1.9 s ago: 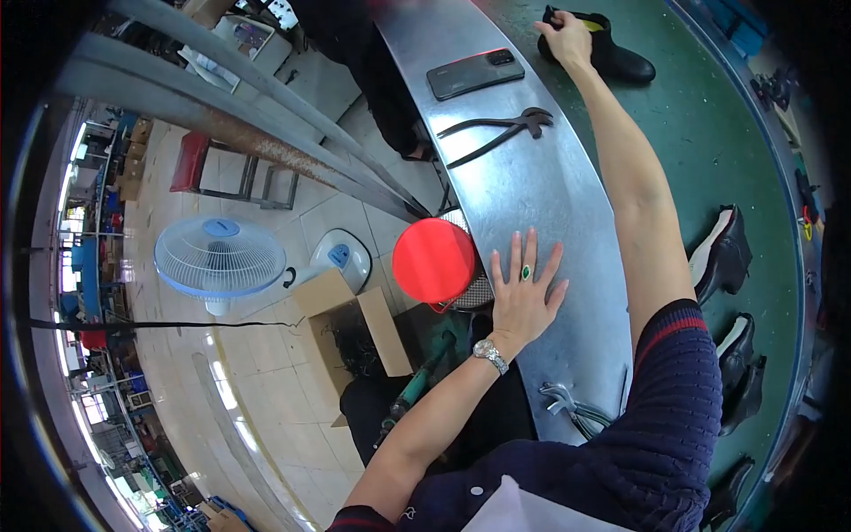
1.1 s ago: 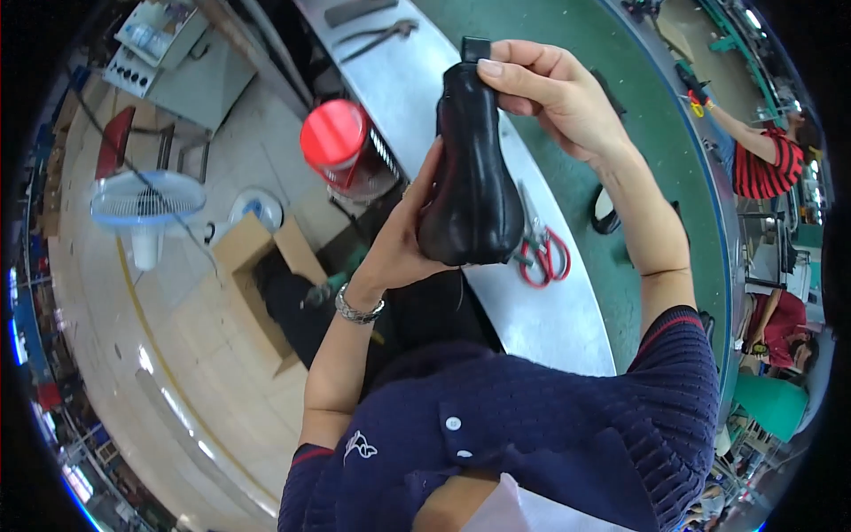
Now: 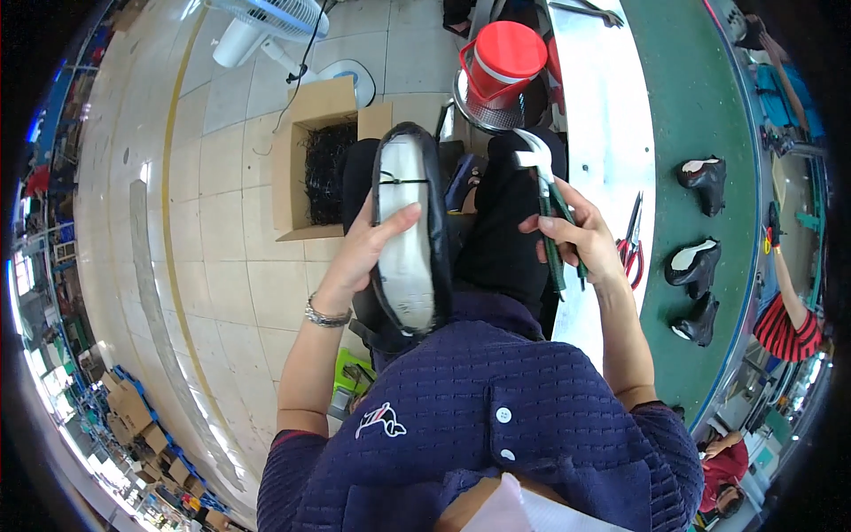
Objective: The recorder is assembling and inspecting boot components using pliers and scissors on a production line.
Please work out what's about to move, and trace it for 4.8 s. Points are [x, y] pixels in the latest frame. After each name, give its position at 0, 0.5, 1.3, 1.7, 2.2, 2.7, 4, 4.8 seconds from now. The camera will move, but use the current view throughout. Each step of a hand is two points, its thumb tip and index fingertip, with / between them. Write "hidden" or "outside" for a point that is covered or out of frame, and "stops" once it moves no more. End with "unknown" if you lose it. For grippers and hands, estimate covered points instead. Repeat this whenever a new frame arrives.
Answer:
black ankle boot with white insole: [410, 229] [426, 225] [427, 221] [429, 222] [430, 221] [430, 218] [422, 232] [424, 231]
green-handled lasting pliers: [549, 199] [452, 184] [450, 180] [452, 172] [451, 154] [409, 112] [594, 165] [598, 181]
red-handled scissors: [632, 246] [632, 246] [632, 246] [632, 246] [632, 246] [632, 246] [632, 246] [554, 247]
thin black tie string: [402, 181] [416, 174] [415, 175] [416, 174] [415, 177] [417, 174] [396, 184] [406, 185]
left hand: [416, 209]/[403, 185] [406, 182]/[389, 152] [389, 153]/[392, 139] [391, 152]/[394, 137] [387, 167]/[397, 142] [388, 165]/[396, 143] [372, 181]/[407, 141] [410, 218]/[369, 177]
right hand: [543, 226]/[541, 176] [459, 198]/[455, 161] [465, 197]/[450, 153] [458, 190]/[452, 148] [483, 180]/[454, 133] [432, 154]/[406, 91] [586, 182]/[603, 160] [582, 286]/[550, 264]

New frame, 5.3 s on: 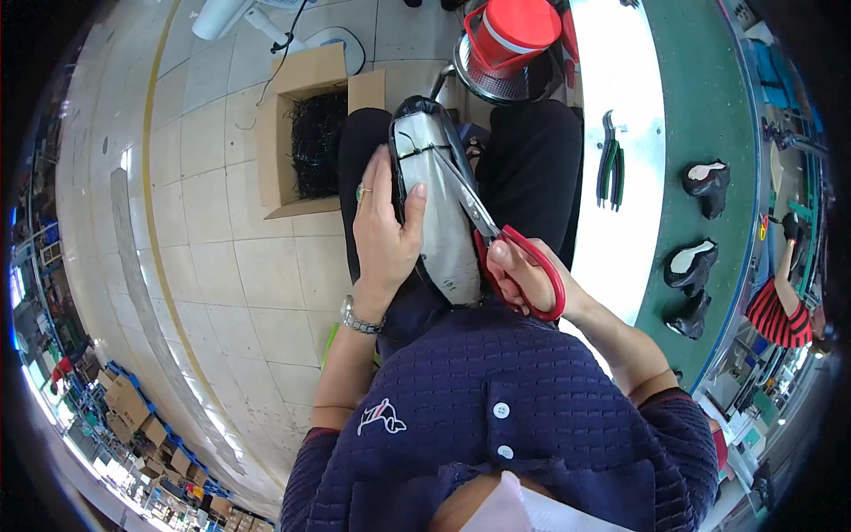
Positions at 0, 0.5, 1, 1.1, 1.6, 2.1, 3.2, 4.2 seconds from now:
black ankle boot with white insole: [436, 202] [440, 202] [440, 202] [449, 202] [500, 95] [511, 115] [504, 113] [490, 106]
green-handled lasting pliers: [610, 160] [610, 160] [610, 160] [612, 147] [631, 162] [592, 135] [611, 86] [560, 96]
red-handled scissors: [495, 239] [624, 233] stops
thin black tie string: [420, 150] [333, 155] hidden hidden hidden hidden hidden hidden
left hand: [422, 183]/[395, 148] [354, 160]/[351, 164] [313, 145]/[286, 116] [417, 183]/[407, 135] [520, 73]/[507, 56] [513, 154]/[504, 72] [504, 148]/[509, 93] [509, 140]/[509, 92]
right hand: [492, 251]/[494, 279] [610, 239]/[618, 238] [609, 164]/[629, 156] [601, 148]/[622, 140] [610, 160]/[617, 141] [557, 135]/[542, 96] [579, 107]/[593, 65] [549, 125]/[546, 75]

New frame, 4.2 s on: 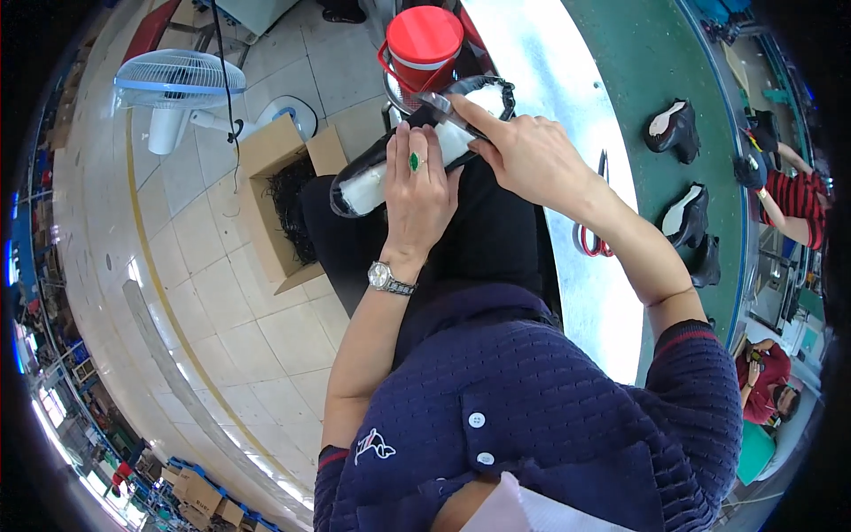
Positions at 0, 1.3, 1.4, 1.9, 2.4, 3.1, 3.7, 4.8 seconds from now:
black ankle boot with white insole: [423, 144] [426, 145] [421, 142] [418, 153] [422, 184] [395, 252] [404, 245] [396, 250]
green-handled lasting pliers: [465, 122] [419, 135] [418, 126] [396, 144] [472, 139] [396, 264] [407, 281] [362, 225]
left hand: [453, 168]/[432, 126] [429, 174]/[413, 144] [433, 175]/[411, 137] [393, 199]/[362, 152] [405, 236]/[322, 176] [355, 279]/[362, 271] [361, 274]/[372, 237] [379, 250]/[366, 211]
right hand: [480, 144]/[458, 97] [452, 158]/[418, 103] [450, 163]/[417, 108] [426, 171]/[395, 115] [490, 156]/[467, 115] [434, 271]/[402, 240] [452, 279]/[392, 266] [393, 225]/[333, 212]

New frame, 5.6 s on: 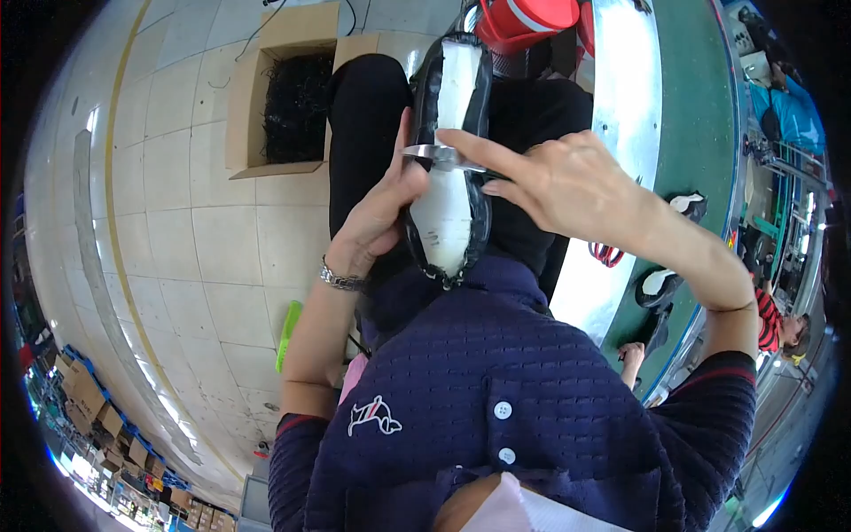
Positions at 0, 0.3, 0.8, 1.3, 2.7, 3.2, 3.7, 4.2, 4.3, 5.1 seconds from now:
green-handled lasting pliers: [468, 162] [504, 206] [482, 211] [429, 200] [427, 230] [423, 295] [426, 298] [437, 163] [428, 168] [492, 79]
left hand: [421, 178]/[424, 137] [392, 171]/[437, 156] [429, 184]/[425, 148] [439, 205]/[438, 164] [439, 246]/[431, 207] [454, 262]/[452, 221] [445, 263]/[441, 222] [430, 248]/[431, 212] [428, 236]/[426, 190] [439, 234]/[430, 194]
right hand: [501, 190]/[454, 137] [532, 217]/[451, 208] [526, 196]/[445, 207] [500, 199]/[404, 161] [481, 222]/[393, 216] [494, 255]/[412, 246] [477, 267]/[405, 262] [496, 183]/[411, 146] [489, 181]/[409, 138] [514, 97]/[479, 49]

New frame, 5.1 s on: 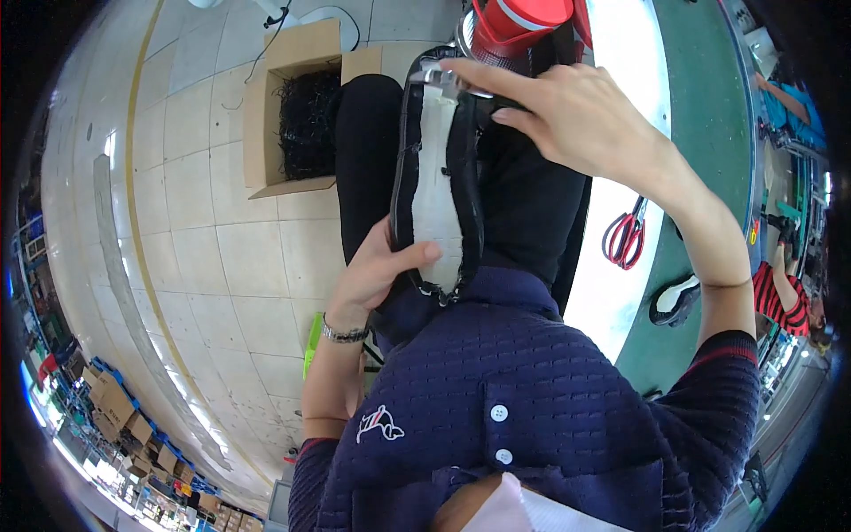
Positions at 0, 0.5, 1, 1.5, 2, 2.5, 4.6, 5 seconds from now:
black ankle boot with white insole: [437, 180] [390, 192] [363, 174] [476, 83] [519, 102] [490, 85] hidden [706, 301]
green-handled lasting pliers: [476, 89] [485, 112] [603, 157] [647, 199] stops
left hand: [441, 248]/[434, 207] [404, 228]/[397, 181] [384, 177]/[380, 167] [557, 187]/[546, 84] [599, 199]/[622, 67] [612, 211]/[615, 140] [763, 451]/[728, 477] outside
right hand: [503, 104]/[461, 59] [492, 143]/[464, 80] [582, 172]/[610, 133] [618, 222]/[656, 144] [643, 227]/[689, 160] [620, 256]/[664, 152] [557, 134]/[556, 116] [436, 177]/[424, 168]

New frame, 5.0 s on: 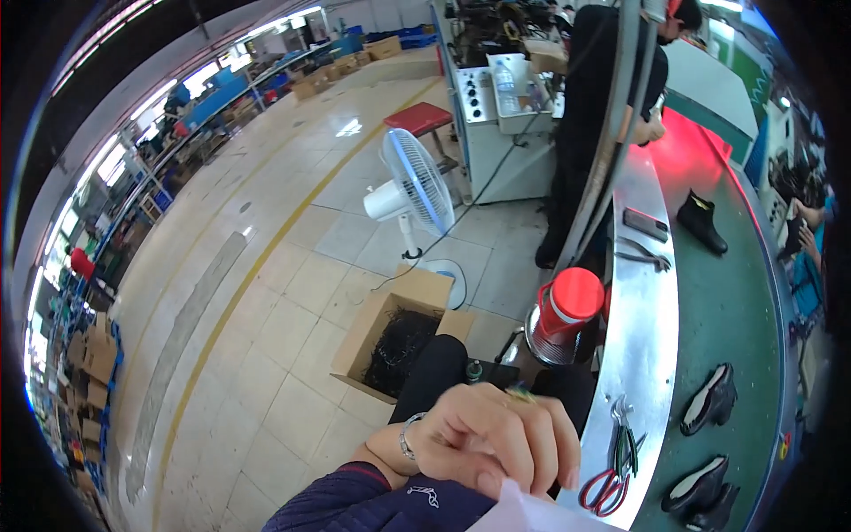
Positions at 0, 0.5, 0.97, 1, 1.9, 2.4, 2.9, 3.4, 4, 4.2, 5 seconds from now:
left hand: [497, 479]/[516, 486] [582, 413]/[604, 406] [502, 428]/[501, 418] [496, 425]/[495, 415] [473, 424]/[470, 422] [462, 432]/[466, 430] [492, 432]/[490, 432] [557, 408]/[571, 388] [576, 403]/[587, 353] [579, 404]/[596, 366] [578, 406]/[585, 387]
right hand: [473, 410]/[467, 403] [443, 404]/[441, 399] [467, 420]/[459, 415] [458, 416]/[454, 413] [427, 392]/[418, 389] [391, 396]/[383, 390] [447, 407]/[445, 394] [588, 358]/[565, 344] [651, 372]/[610, 308] unknown

